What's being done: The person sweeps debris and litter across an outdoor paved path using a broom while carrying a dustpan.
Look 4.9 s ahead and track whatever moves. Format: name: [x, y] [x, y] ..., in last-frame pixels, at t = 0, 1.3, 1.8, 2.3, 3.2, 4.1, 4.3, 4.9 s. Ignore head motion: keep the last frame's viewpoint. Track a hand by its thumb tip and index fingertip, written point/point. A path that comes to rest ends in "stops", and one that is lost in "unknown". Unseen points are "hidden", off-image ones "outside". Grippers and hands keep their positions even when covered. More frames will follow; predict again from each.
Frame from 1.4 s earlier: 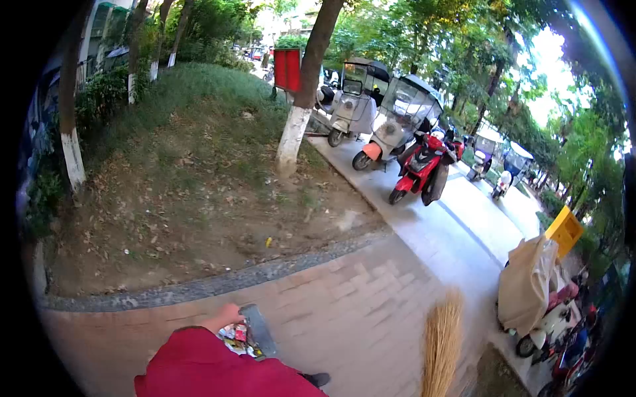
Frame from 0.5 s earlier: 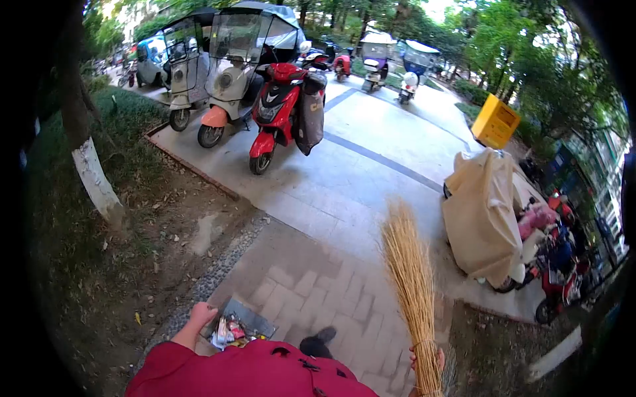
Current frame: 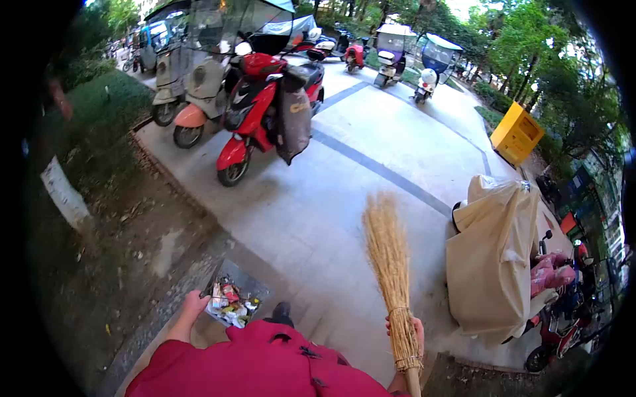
straw broom with bamboo handle: [397, 298] [433, 133] [426, 139] [429, 120] [410, 86] [400, 82] [406, 82] [435, 84]
metal dustpan filled with litter: [235, 296] [387, 133] [389, 132] [391, 127] [378, 100] [368, 98] [373, 95] [395, 85]
left hand: [210, 298]/[203, 298] [384, 132]/[381, 131] [389, 131]/[386, 131] [387, 122]/[383, 122] [375, 98]/[373, 99] [367, 97]/[365, 98] [371, 93]/[369, 93] [392, 78]/[389, 78]
right hand: [414, 318]/[401, 311] [440, 133]/[436, 136] [433, 138]/[431, 142] [442, 120]/[439, 125] [418, 85]/[416, 88] [404, 80]/[402, 84] [408, 80]/[406, 84] [438, 82]/[435, 86]

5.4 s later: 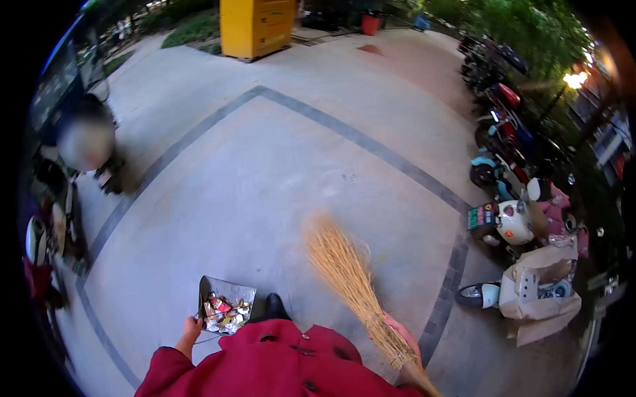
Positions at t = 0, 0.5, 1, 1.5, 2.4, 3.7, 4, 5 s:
straw broom with bamboo handle: [370, 310] [396, 259] [332, 106] [311, 69] [243, 29] [271, 29] [256, 32] [217, 35]
metal dustpan filled with litter: [226, 307] [256, 202] [259, 146] [223, 109] [200, 76] [214, 43] [221, 45] [197, 54]
left hand: [201, 319]/[196, 322] [224, 192]/[218, 192] [224, 137]/[219, 139] [207, 106]/[203, 109] [189, 77]/[186, 81] [208, 45]/[204, 47] [208, 44]/[205, 46] [194, 54]/[192, 55]
right hand: [386, 323]/[376, 314] [400, 269]/[397, 267] [339, 106]/[331, 109] [319, 68]/[312, 72] [243, 26]/[241, 30] [274, 28]/[275, 31] [263, 29]/[262, 33] [226, 27]/[226, 32]

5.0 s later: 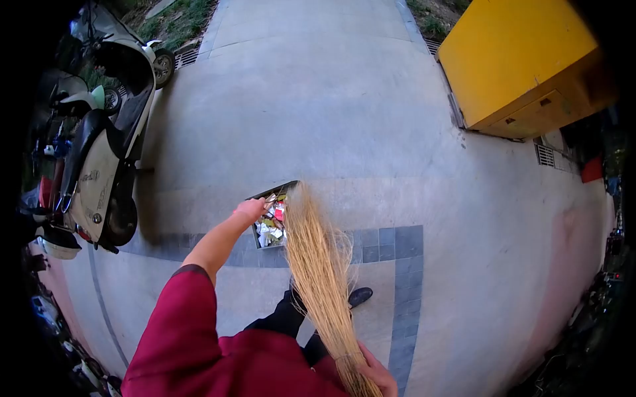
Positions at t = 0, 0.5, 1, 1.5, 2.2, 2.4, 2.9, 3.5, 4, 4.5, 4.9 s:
straw broom with bamboo handle: [330, 308] [445, 306] [597, 201] [550, 154] [372, 25] [354, 29] [388, 40] [434, 64] [566, 121] [596, 244] [609, 261]
metal dustpan filled with litter: [273, 216] [252, 233] [265, 240] [286, 153] [255, 79] [248, 76] [263, 54] [331, 38] [392, 51] [514, 129] [572, 186]
left hand: [265, 212]/[260, 206] [239, 233]/[234, 227] [229, 215]/[223, 212] [247, 182]/[238, 182] [245, 123]/[240, 124] [238, 118]/[233, 119] [255, 94]/[249, 97] [309, 64]/[306, 62] [361, 56]/[355, 56] [490, 96]/[484, 90] [562, 163]/[559, 157]
right hand: [356, 366]/[357, 342] [473, 339]/[447, 328] [607, 187]/[591, 174] [563, 146]/[546, 148] [381, 13]/[376, 27] [352, 23]/[349, 32] [434, 28]/[426, 40] [445, 63]/[438, 67] [576, 119]/[559, 126] [602, 248]/[590, 242] [613, 259]/[604, 258]

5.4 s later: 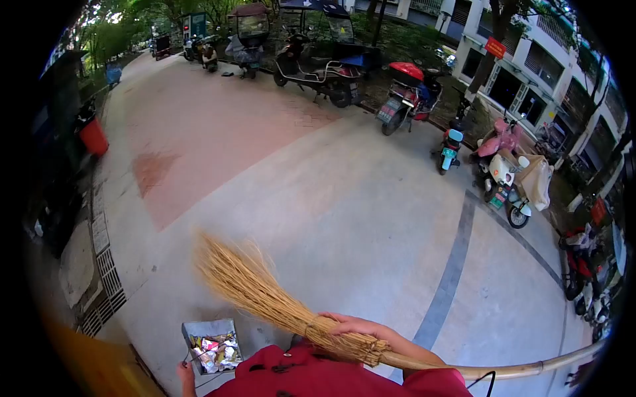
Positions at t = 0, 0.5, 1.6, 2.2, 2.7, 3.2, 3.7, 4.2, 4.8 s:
straw broom with bamboo handle: [348, 342] [296, 196] [333, 105] [333, 86] [368, 82] [414, 102] [426, 110] [456, 101] [460, 104]
metal dustpan filled with litter: [213, 346] [206, 254] [257, 130] [283, 77] hidden hidden hidden hidden hidden
left hand: [188, 361]/[184, 363] [186, 257]/[182, 260] [239, 134]/[238, 134] [308, 83]/[311, 78] [366, 82]/[370, 82] [416, 113]/[419, 113] [420, 126]/[420, 126] [455, 112]/[455, 111] [454, 111]/[454, 110]
right hand: [330, 332]/[318, 317] [285, 183]/[284, 185] [328, 103]/[320, 103] [321, 86]/[317, 90] [376, 75]/[384, 77] [440, 76]/[441, 77] [445, 92]/[447, 95] [475, 86]/[477, 88] [466, 97]/[468, 98]

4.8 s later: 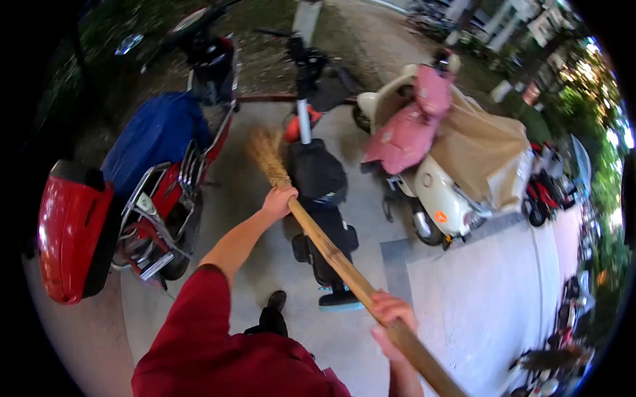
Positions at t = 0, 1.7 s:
straw broom with bamboo handle: [318, 238] [518, 337]
left hand: [296, 205]/[294, 201] [521, 354]/[523, 350]

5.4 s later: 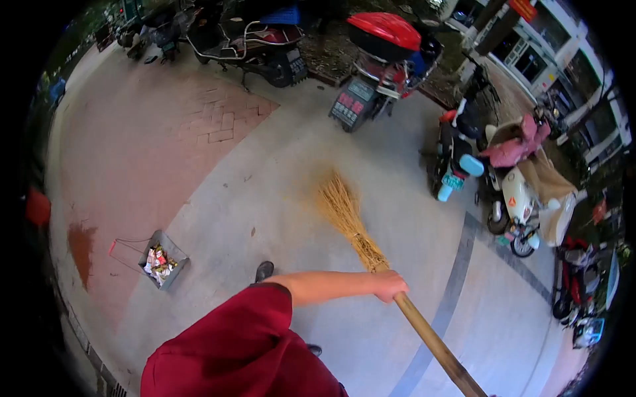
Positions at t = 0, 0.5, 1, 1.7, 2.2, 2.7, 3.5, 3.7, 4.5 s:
straw broom with bamboo handle: hidden hidden [341, 46] [312, 49] [299, 52] [312, 47] [260, 49] [250, 50] [206, 39]

